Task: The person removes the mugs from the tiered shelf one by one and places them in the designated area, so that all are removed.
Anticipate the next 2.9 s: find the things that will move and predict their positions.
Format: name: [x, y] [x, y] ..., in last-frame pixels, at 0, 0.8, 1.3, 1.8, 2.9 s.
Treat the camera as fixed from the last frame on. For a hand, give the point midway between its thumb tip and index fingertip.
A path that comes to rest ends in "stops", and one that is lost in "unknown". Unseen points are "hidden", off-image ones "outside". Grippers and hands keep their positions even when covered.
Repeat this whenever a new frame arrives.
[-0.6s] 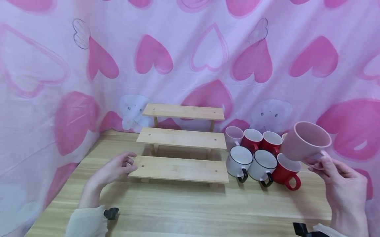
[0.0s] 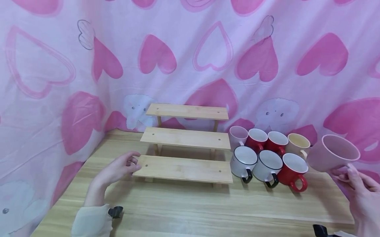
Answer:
pink ceramic mug: [332, 154] [325, 165] [321, 169] stops
right hand: [351, 171] [341, 182] [336, 185] [336, 185] [346, 186]

